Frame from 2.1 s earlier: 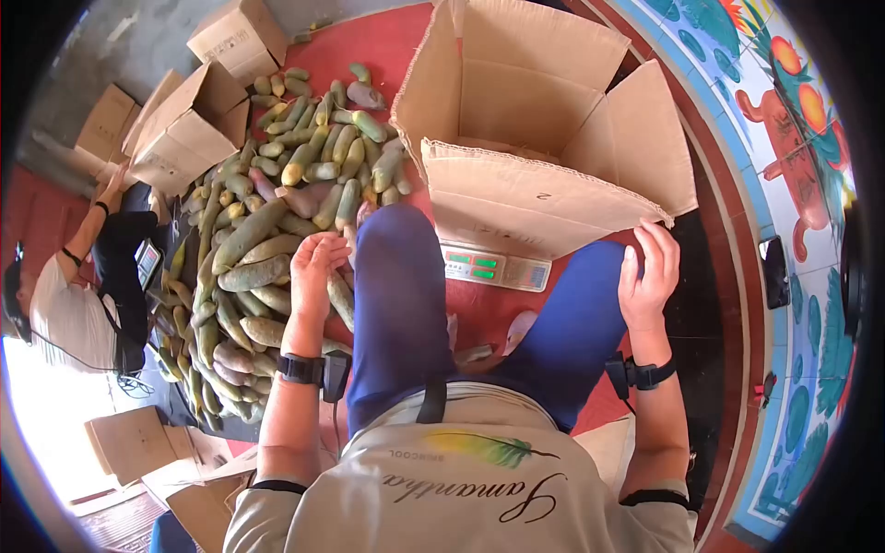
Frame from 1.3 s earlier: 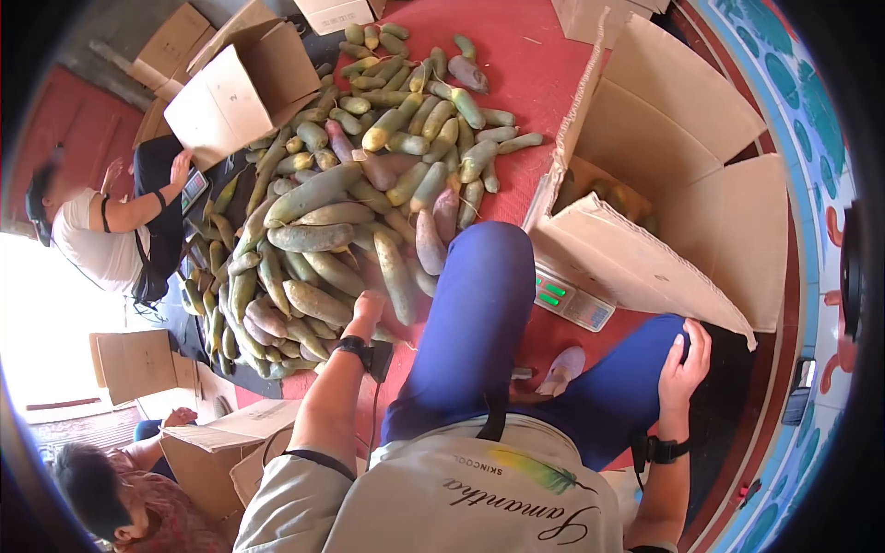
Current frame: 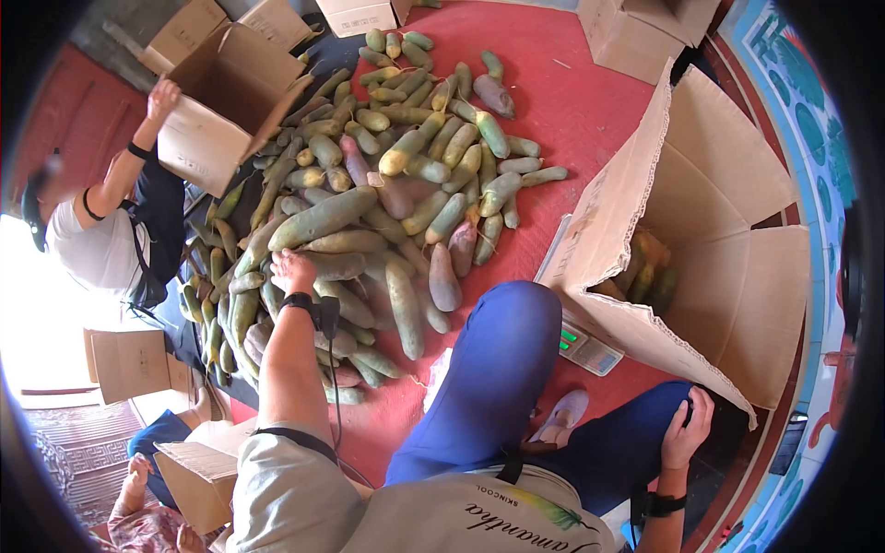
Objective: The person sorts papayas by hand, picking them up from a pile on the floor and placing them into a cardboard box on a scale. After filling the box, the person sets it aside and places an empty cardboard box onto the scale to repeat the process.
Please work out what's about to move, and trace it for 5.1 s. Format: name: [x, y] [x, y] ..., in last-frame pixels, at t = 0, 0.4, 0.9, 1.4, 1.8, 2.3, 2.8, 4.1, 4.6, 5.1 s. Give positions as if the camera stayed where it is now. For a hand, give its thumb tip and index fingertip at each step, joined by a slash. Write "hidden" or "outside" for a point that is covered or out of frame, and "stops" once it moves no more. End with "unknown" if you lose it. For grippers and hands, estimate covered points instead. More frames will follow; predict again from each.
mottled green papaya: [326, 265] [355, 254] [368, 282] hidden [722, 360] hidden hidden hidden hidden hidden
left hand: [302, 262]/[289, 255] [330, 284]/[328, 289] [355, 278]/[355, 294] unknown
right hand: [688, 404]/[694, 390] [687, 401]/[693, 389] [689, 409]/[695, 400] [693, 417]/[698, 413] [698, 422]/[703, 419] unknown

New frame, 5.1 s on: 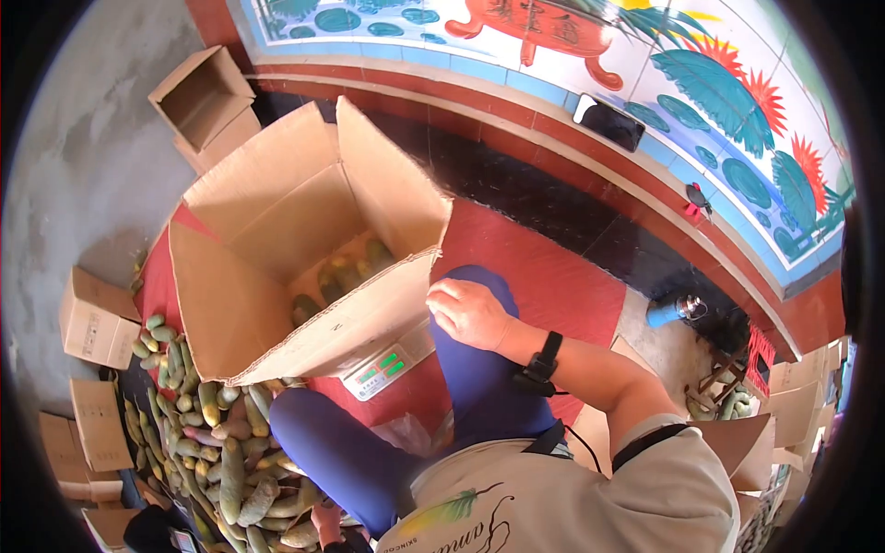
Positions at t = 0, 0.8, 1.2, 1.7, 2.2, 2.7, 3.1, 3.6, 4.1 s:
green-yellow papaya with long stem: hidden [151, 455] [250, 315] hidden hidden hidden hidden hidden hidden
left hand: [337, 500]/[326, 504] [165, 508]/[149, 505] [217, 358]/[187, 330] [271, 318]/[263, 303] [278, 325]/[268, 310] [279, 326]/[271, 311] [279, 327]/[273, 313] [279, 328]/[271, 314] [245, 403]/[218, 385]
right hand: [437, 311]/[437, 307] [444, 309]/[444, 304] [449, 307]/[454, 306] [446, 307]/[448, 303] [442, 308]/[444, 304] [443, 308]/[448, 308] [441, 310]/[448, 309] [433, 322]/[435, 318] [432, 332]/[429, 323]

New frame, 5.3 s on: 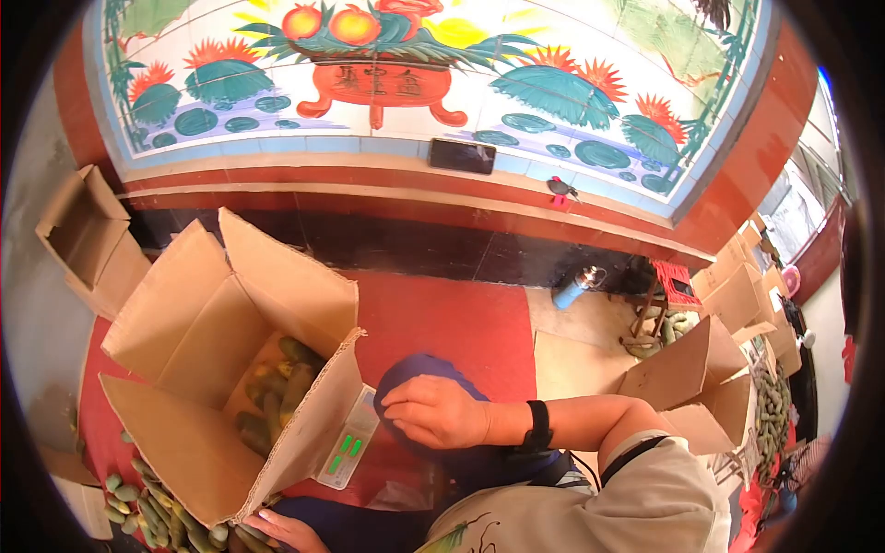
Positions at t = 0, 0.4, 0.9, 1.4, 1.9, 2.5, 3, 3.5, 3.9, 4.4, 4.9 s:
left hand: [264, 507]/[238, 509] [261, 505]/[234, 500] [263, 509]/[232, 502] [265, 502]/[233, 498] [267, 498]/[235, 496] [275, 493]/[246, 496] [279, 495]/[244, 499] [272, 506]/[240, 509] outside outside outside
right hand: [402, 421]/[394, 412] [392, 451]/[382, 443] [392, 451]/[384, 444] [504, 355]/[505, 349] [617, 387]/[618, 388] [570, 351]/[570, 349] [382, 361]/[360, 347] [359, 380]/[325, 359] [378, 365]/[351, 343] [391, 353]/[367, 332] [392, 352]/[371, 329]

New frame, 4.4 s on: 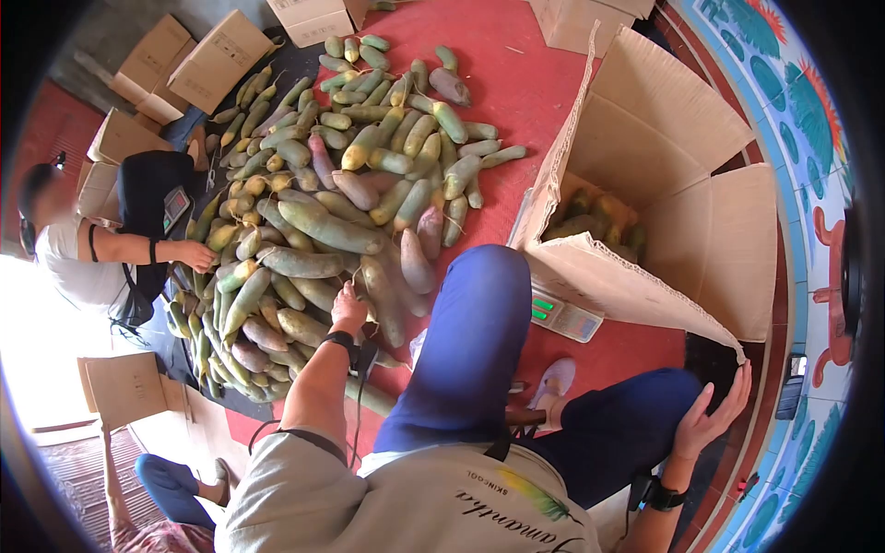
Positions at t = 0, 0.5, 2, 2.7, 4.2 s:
large pale green papaya: [355, 307] [356, 299] [746, 331] hidden hidden
left hand: [361, 301]/[349, 281] [368, 309]/[364, 313] [681, 189]/[668, 195] [507, 255]/[525, 219] unknown
right hand: [719, 386]/[744, 365] [719, 386]/[743, 367] [713, 400]/[738, 387] [714, 393]/[731, 378] [708, 392]/[728, 384]

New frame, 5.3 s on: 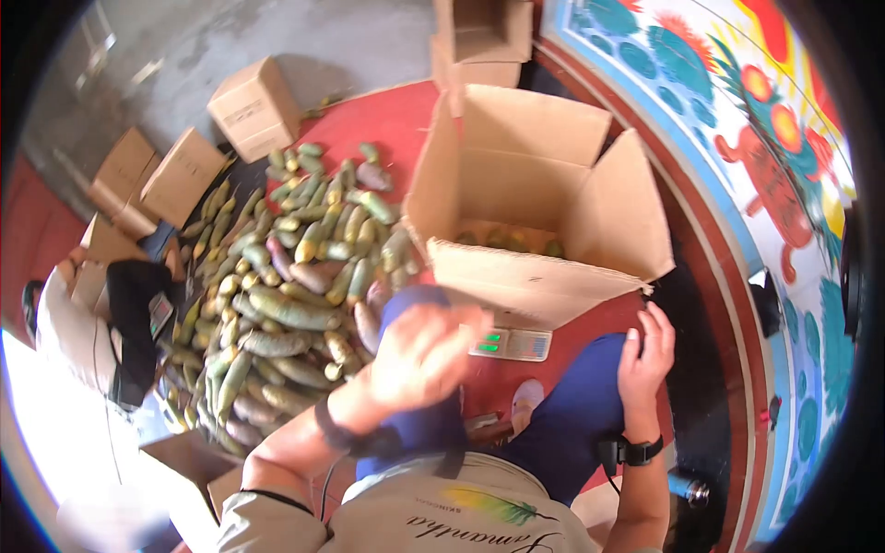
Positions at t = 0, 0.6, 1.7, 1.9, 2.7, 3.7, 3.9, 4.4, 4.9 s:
long olive-green papaya: hidden hidden [300, 371] [322, 368] [384, 166] hidden hidden hidden hidden
small light green papaya: hidden hidden hidden hidden [354, 401] [354, 401] [354, 401] [428, 289] [423, 301]
left hand: [455, 345]/[476, 318] [360, 382]/[355, 377] [328, 380]/[323, 383] [320, 364]/[314, 368] [310, 182]/[329, 208] [346, 336]/[345, 338] [343, 377]/[340, 376] [355, 375]/[355, 370] [340, 322]/[342, 314]
right hand: [638, 332]/[644, 314] [648, 332]/[653, 314] [639, 329]/[640, 318] [641, 331]/[642, 320] [645, 333]/[645, 324] [644, 331]/[643, 323] [644, 331]/[643, 323] [620, 322]/[620, 313] [604, 317]/[603, 308]

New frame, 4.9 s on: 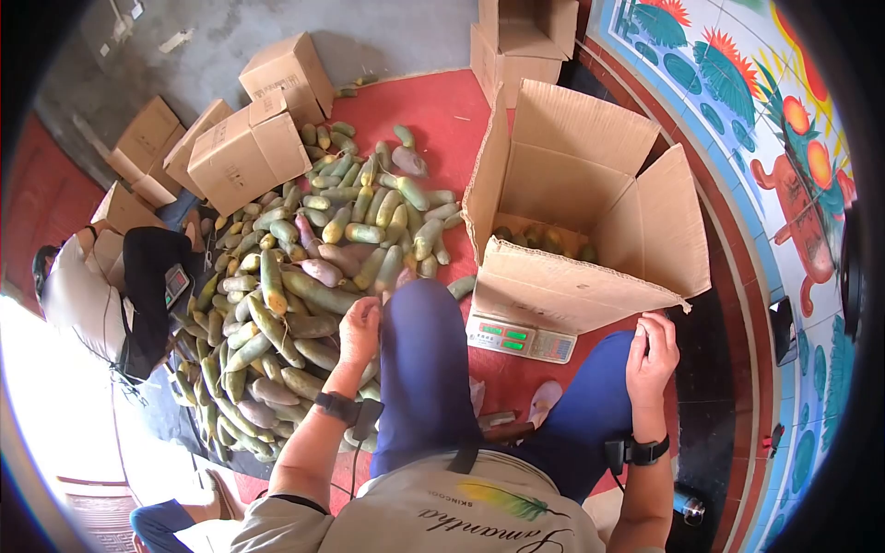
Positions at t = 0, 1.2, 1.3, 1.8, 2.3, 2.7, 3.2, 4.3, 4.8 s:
large open cardboard box: [578, 218] [578, 218] [578, 218] [578, 218] [578, 218] [578, 218] [577, 215] [635, 244] [702, 371]
left hand: [375, 310]/[377, 302] [335, 295]/[337, 288] [332, 291]/[335, 283] [337, 293]/[339, 280] [367, 281]/[370, 266] [411, 237]/[413, 220] [500, 175]/[481, 159] [596, 174]/[595, 184] [707, 311]/[697, 315]
right hand: [644, 330]/[644, 322] [665, 336]/[668, 329] unknown

